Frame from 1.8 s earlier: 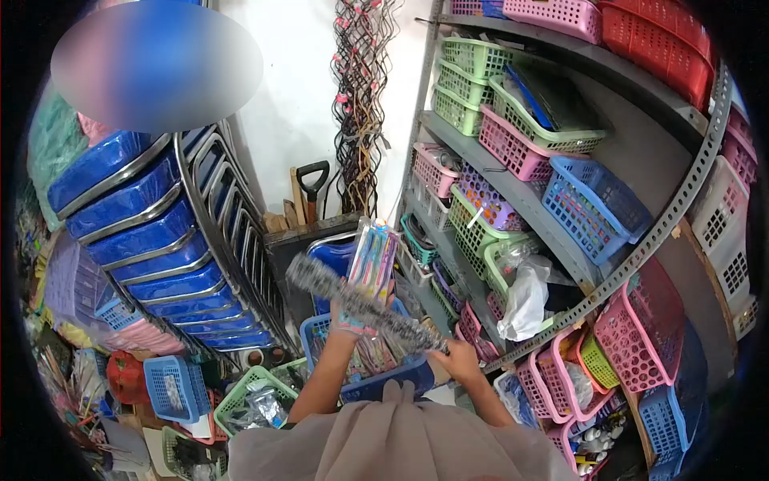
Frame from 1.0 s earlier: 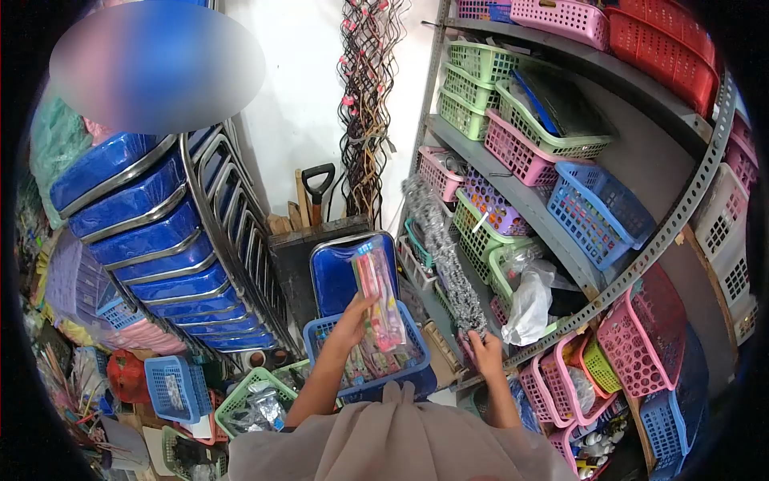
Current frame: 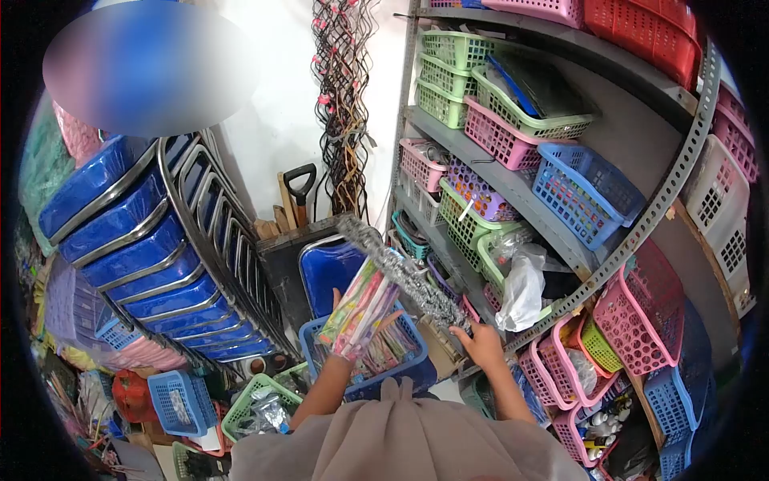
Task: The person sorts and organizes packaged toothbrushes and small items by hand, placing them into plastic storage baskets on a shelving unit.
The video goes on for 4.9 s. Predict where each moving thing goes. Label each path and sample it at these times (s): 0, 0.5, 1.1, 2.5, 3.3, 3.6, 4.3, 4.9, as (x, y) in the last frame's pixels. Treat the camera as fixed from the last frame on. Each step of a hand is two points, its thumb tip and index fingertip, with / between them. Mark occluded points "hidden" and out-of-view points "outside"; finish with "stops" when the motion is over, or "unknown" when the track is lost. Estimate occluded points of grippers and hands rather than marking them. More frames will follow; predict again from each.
gray fluffy duster: (402, 275) (368, 313) (365, 325) (368, 304) hidden hidden hidden hidden
pink multicolor toothbrush packs: (362, 304) (359, 297) (369, 281) (308, 333) (387, 339) (434, 319) (577, 129) (608, 149)
left hand: (332, 288)/(374, 277) (328, 286)/(368, 273) (343, 270)/(383, 257) (292, 323)/(306, 307) (386, 321)/(400, 321) (436, 303)/(446, 312) (553, 162)/(552, 159) (577, 190)/(579, 169)
right hand: (448, 334)/(467, 336) (437, 348)/(454, 351) (437, 361)/(450, 361) (402, 343)/(413, 346) (421, 333)/(409, 302) (468, 318)/(465, 301) (583, 158)/(592, 142) (606, 156)/(609, 150)

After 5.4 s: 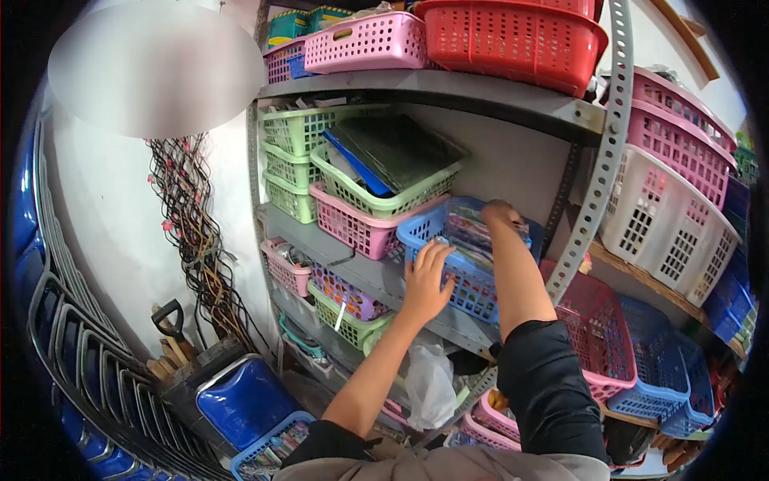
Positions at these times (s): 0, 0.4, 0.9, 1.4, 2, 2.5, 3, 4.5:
gray fluffy duster: hidden hidden hidden (292, 476) (284, 468) (284, 455) (287, 442) (278, 442)
pink multicolor toothbrush packs: (478, 231) (470, 246) hidden hidden hidden hidden hidden hidden
green and pink toothbrush packs: hidden hidden hidden hidden hidden (286, 471) (281, 470) (278, 451)
left hand: (450, 277)/(452, 249) (446, 276)/(451, 248) (384, 323)/(375, 285) (250, 438)/(247, 426) outside outside/(278, 480) (288, 476)/(281, 478) (283, 480)/(272, 452)
right hand: (487, 219)/(495, 208) (486, 213)/(490, 203) (364, 258)/(368, 254) (262, 434)/(263, 432) (331, 466)/(329, 458) (335, 464)/(337, 456) (340, 466)/(347, 464) (354, 454)/(360, 439)

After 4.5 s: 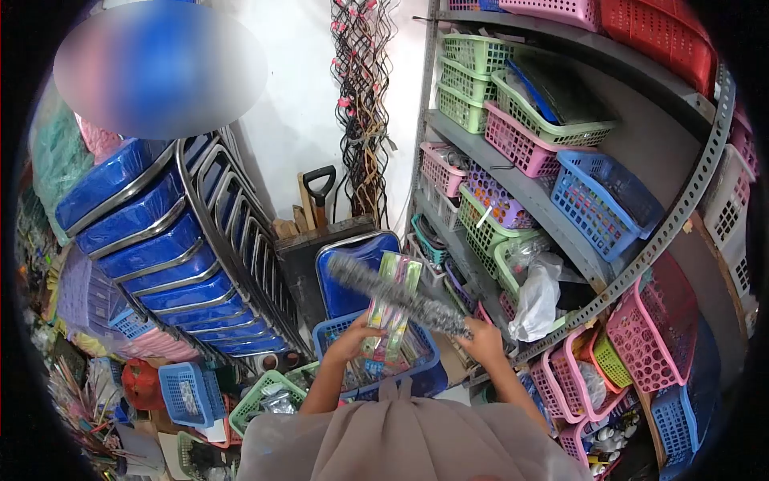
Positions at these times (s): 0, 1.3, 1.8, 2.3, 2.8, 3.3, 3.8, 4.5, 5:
gray fluffy duster: (399, 297) (408, 291) (393, 331) (473, 342) (518, 405) (507, 422) (504, 394) (446, 326) (422, 281)
green and pink toothbrush packs: (392, 308) (377, 314) (386, 310) (469, 328) (542, 377) (496, 377) (444, 393) (413, 359) (376, 312)
left hand: (385, 334)/(386, 307) (354, 327)/(362, 314) (355, 313)/(369, 312) (446, 320)/(478, 315) (525, 375)/(551, 370) (478, 386)/(493, 374) (439, 397)/(450, 390) (411, 355)/(412, 342) (349, 285)/(382, 280)
right hand: (456, 333)/(467, 321) (447, 343)/(459, 328) (449, 366)/(457, 355) (508, 400)/(514, 386) (548, 450)/(556, 436) (539, 462)/(543, 449) (526, 441)/(529, 430) (495, 365)/(503, 351) (462, 337)/(470, 325)

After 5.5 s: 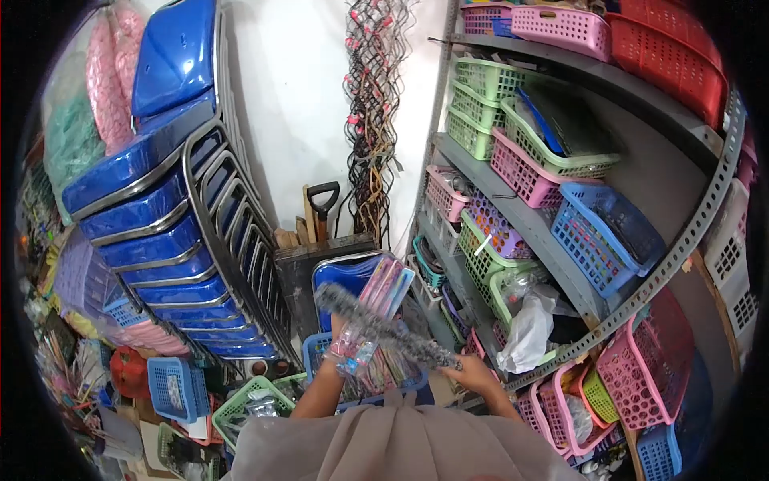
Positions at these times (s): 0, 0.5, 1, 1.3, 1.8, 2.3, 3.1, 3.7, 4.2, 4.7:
gray fluffy duster: (387, 328) (354, 329) (330, 331) (337, 327) (363, 357) hidden hidden hidden hidden hidden
green and pink toothbrush packs: (374, 313) (346, 316) (315, 325) (310, 339) (289, 359) (356, 347) (585, 236) (621, 206) (599, 222) hidden
left hand: (342, 296)/(374, 292) (317, 295)/(358, 291) (290, 314)/(322, 301) (285, 328)/(309, 317) (267, 351)/(289, 335) (346, 344)/(358, 346) (528, 271)/(541, 251) (588, 233)/(599, 211) (587, 240)/(598, 213) (563, 236)/(572, 206)
right hand: (439, 370)/(446, 360) (411, 365)/(418, 354) (384, 377)/(395, 364) (385, 375)/(395, 365) (394, 380)/(404, 367) (370, 352)/(368, 353) (584, 253)/(594, 239) (626, 207)/(633, 201) (609, 238)/(613, 235) (590, 167)/(593, 167)

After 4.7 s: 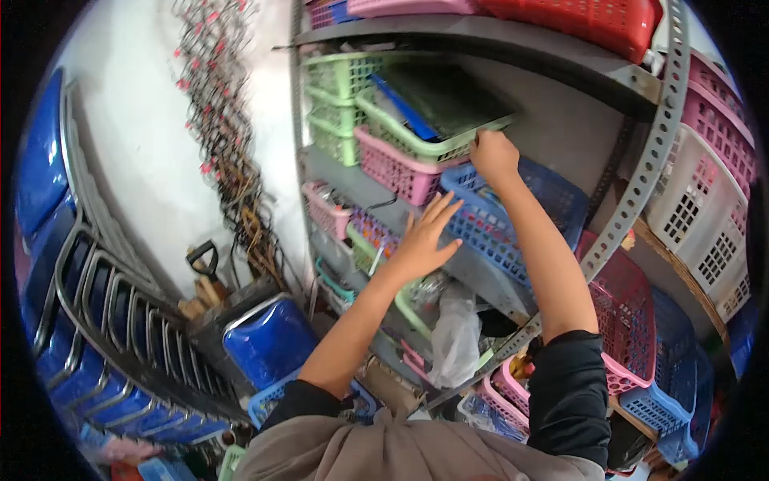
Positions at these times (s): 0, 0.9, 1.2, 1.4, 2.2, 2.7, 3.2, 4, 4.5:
gray fluffy duster: hidden (302, 412) (305, 413) (305, 409) (323, 371) (320, 373) (288, 353) (276, 396) (280, 360)
pink and green toothbrush packs with blue tag: hidden hidden hidden hidden (319, 407) (300, 414) (257, 405) (270, 394) (265, 405)
left hand: (455, 244)/(458, 204) (284, 430)/(281, 424) (297, 436)/(291, 431) (302, 428)/(297, 424) (334, 413)/(324, 414) (307, 426)/(308, 425) (261, 425)/(261, 412) (266, 427)/(267, 404) (259, 431)/(263, 404)
right hand: (474, 146)/(479, 144) (339, 422)/(346, 412) (347, 422)/(352, 412) (348, 422)/(353, 412) (352, 406)/(362, 400) (350, 407)/(357, 398) (338, 397)/(344, 386) (350, 402)/(361, 381) (353, 402)/(367, 382)

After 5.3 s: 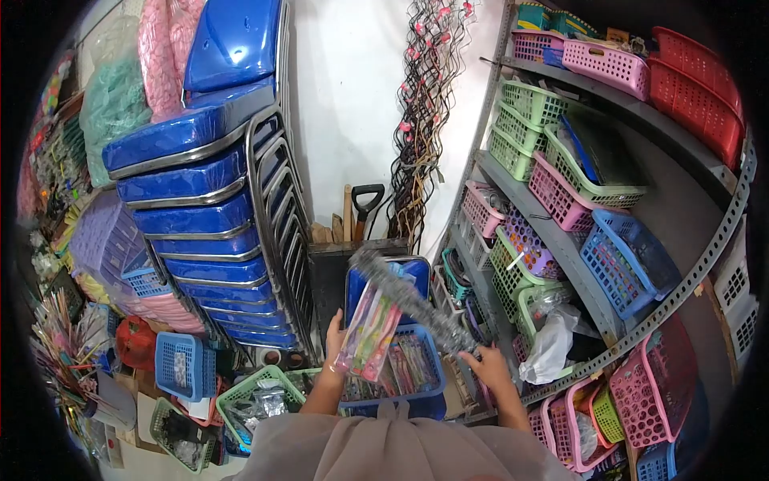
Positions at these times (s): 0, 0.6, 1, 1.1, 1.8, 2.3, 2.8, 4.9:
gray fluffy duster: (416, 305) (393, 321) (386, 330) (410, 305) (362, 348) (399, 330) (494, 349) (462, 421)
pink and green toothbrush packs with blue tag: (373, 325) (368, 317) (371, 315) (370, 318) (366, 306) (382, 308) (446, 343) (446, 412)
left hand: (341, 314)/(368, 310) (330, 303)/(374, 293) (334, 301)/(377, 293) (334, 302)/(378, 294) (331, 298)/(374, 291) (367, 305)/(394, 291) (437, 340)/(458, 331) (404, 392)/(455, 389)
right hand: (460, 357)/(475, 353) (449, 369)/(453, 363) (446, 371)/(452, 368) (448, 365)/(456, 367) (431, 387)/(435, 384) (451, 388)/(458, 385) (510, 420)/(513, 427) (512, 464)/(518, 462)

